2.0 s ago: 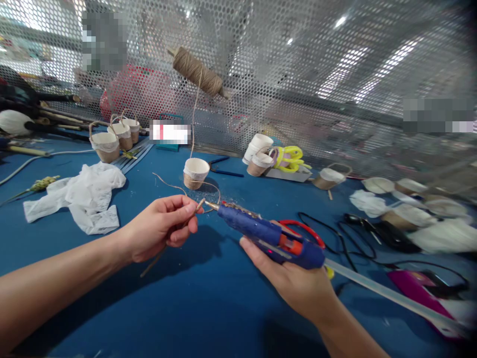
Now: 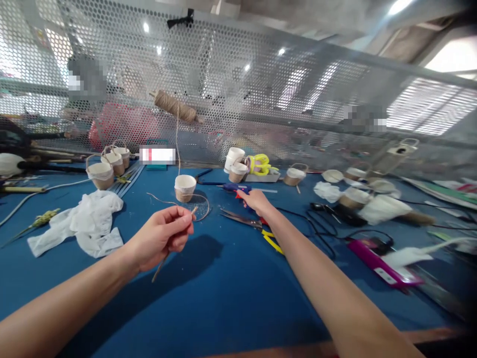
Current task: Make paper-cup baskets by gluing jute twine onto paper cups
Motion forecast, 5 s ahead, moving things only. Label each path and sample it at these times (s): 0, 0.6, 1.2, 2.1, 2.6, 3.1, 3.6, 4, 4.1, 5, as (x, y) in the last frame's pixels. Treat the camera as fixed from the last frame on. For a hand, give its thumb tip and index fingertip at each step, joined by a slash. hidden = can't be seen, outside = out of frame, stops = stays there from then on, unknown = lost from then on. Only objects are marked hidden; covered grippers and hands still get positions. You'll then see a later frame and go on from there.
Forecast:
short twine handle piece: (173, 244) (182, 258) (193, 249) (211, 235) (200, 239) (197, 237) (194, 231) (195, 237) (195, 237) (205, 227)
left hand: (196, 215)/(188, 224) (201, 222)/(202, 232) (196, 216)/(195, 223) (195, 222)/(187, 203) (196, 233)/(194, 237) (193, 235)/(188, 246) (187, 232)/(184, 237) (193, 237)/(183, 249) (194, 238)/(184, 251) (205, 234)/(197, 243)
right hand: (238, 192)/(240, 192) (221, 228)/(213, 209) (190, 243)/(193, 242) (205, 234)/(207, 240) (205, 240)/(203, 244) (202, 236)/(204, 245) (202, 234)/(203, 238) (199, 236)/(203, 241) (198, 237)/(202, 241) (210, 228)/(210, 230)

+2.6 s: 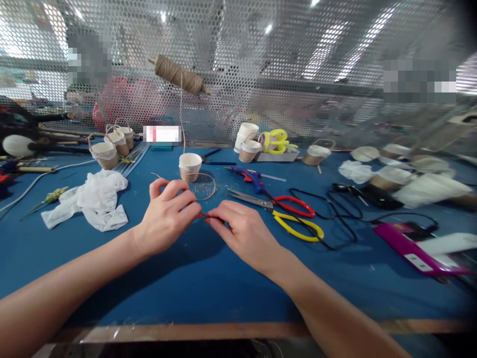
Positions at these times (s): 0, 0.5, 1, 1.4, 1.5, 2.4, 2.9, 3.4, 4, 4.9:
short twine handle piece: (204, 217) (201, 215) (199, 210) (199, 215) (198, 215) (209, 204) (211, 200) (212, 198) (206, 185) (202, 211)
left hand: (200, 211)/(198, 214) (197, 214)/(192, 224) (191, 210)/(189, 215) (197, 214)/(187, 226) (197, 215)/(187, 228) (207, 211)/(200, 220) (205, 208)/(198, 217) (207, 206)/(199, 216) (203, 203)/(200, 211) (198, 210)/(211, 211)
right hand: (209, 218)/(207, 222) (206, 214)/(209, 223) (206, 212)/(208, 217) (203, 214)/(207, 219) (202, 215)/(207, 219) (215, 205)/(215, 208) (218, 205)/(218, 203) (220, 203)/(219, 210) (230, 193)/(227, 196) (203, 230)/(209, 244)

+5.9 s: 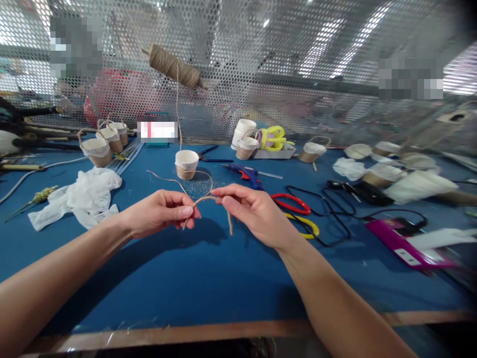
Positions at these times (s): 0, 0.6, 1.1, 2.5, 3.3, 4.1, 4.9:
short twine handle piece: (208, 197) (213, 204) (211, 193) (203, 187) (209, 189) (203, 212) (204, 220)
left hand: (197, 209)/(197, 217) (208, 213)/(203, 230) (195, 205)/(193, 213) (192, 202)/(187, 210) (197, 209)/(192, 213) (204, 211)/(204, 214) (202, 216)/(206, 221)
right hand: (218, 201)/(209, 196) (213, 203)/(210, 211) (229, 208)/(225, 213) (216, 207)/(217, 215) (230, 198)/(235, 222) (212, 219)/(215, 231) (214, 221)/(216, 232)

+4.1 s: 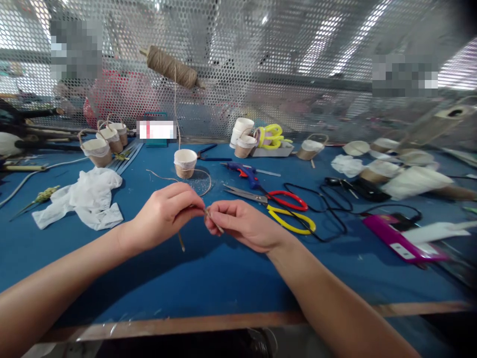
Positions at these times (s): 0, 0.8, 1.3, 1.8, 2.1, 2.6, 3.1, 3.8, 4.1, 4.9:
short twine handle piece: (201, 208) (201, 216) (184, 212) (199, 217) (195, 201) (187, 129) (194, 125) (188, 135) (188, 139) (187, 141)
left hand: (201, 208)/(202, 210) (200, 213)/(204, 217) (189, 187)/(181, 194) (195, 193)/(187, 200) (189, 188)/(187, 183) (179, 137)/(185, 141) (193, 132)/(192, 132) (182, 145)/(181, 148) stops
right hand: (209, 215)/(212, 226) (211, 217)/(213, 227) (200, 215)/(198, 207) (212, 202)/(210, 211) (221, 186)/(211, 194) (197, 134)/(196, 134) (205, 137)/(201, 138) (195, 143)/(196, 146) (195, 147)/(196, 149) (195, 148)/(196, 149)

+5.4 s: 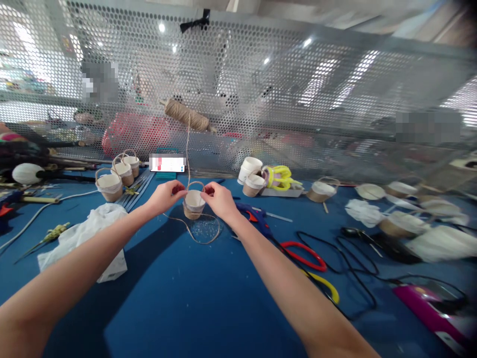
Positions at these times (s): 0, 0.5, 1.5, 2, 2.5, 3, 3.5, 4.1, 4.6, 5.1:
short twine handle piece: (195, 182) (196, 181) (257, 172) (211, 201) (202, 208) (216, 210) (220, 224) (217, 268) (218, 258) (221, 249)
twine-wrapped paper cup: (194, 205) (194, 204) (248, 195) (207, 229) (202, 238) (199, 242) stops
long jute twine strand from the spool: (189, 174) (189, 174) (198, 194) (179, 201) stops
left hand: (184, 193)/(184, 194) (189, 235)/(190, 234) (148, 202)/(145, 203) (195, 242)/(192, 202) (205, 256)/(202, 221) (195, 238)/(196, 213) (205, 245)/(204, 242) (215, 268)/(207, 274) (216, 261)/(218, 264) (212, 255)/(203, 265)
right hand: (202, 194)/(203, 193) (205, 196)/(202, 196) (266, 193)/(262, 188) (222, 220)/(218, 217) (213, 214)/(210, 215) (225, 223)/(222, 220) (237, 252)/(227, 250) (221, 272)/(219, 284) (224, 265)/(221, 275) (235, 261)/(224, 267)

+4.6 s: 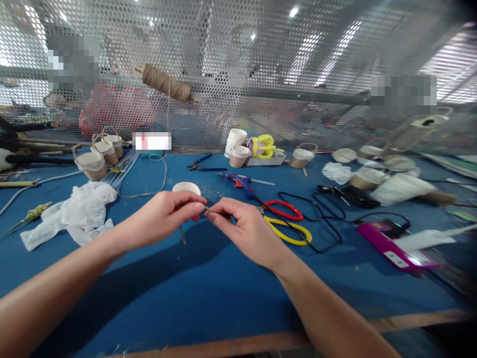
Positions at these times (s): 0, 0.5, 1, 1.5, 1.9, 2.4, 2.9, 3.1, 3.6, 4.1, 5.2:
short twine handle piece: (204, 208) (206, 196) (203, 186) (207, 187) (209, 190) (210, 184) (210, 205) (207, 207) (188, 194) (195, 224) (191, 230)
left hand: (202, 208)/(205, 214) (197, 199)/(189, 212) (196, 192)/(191, 204) (198, 199)/(196, 210) (199, 201)/(196, 212) (197, 196)/(194, 207) (210, 211)/(211, 217) (209, 209)/(204, 223) (194, 197)/(193, 207) (185, 204)/(192, 214) (189, 211)/(191, 214)
right hand: (210, 213)/(208, 223) (219, 206)/(210, 214) (229, 199)/(226, 198) (200, 223)/(198, 228) (202, 225)/(195, 231) (225, 207)/(227, 196) (220, 207)/(212, 208) (217, 210)/(209, 213) (229, 203)/(219, 193) (206, 209)/(203, 218) (235, 174)/(233, 179)

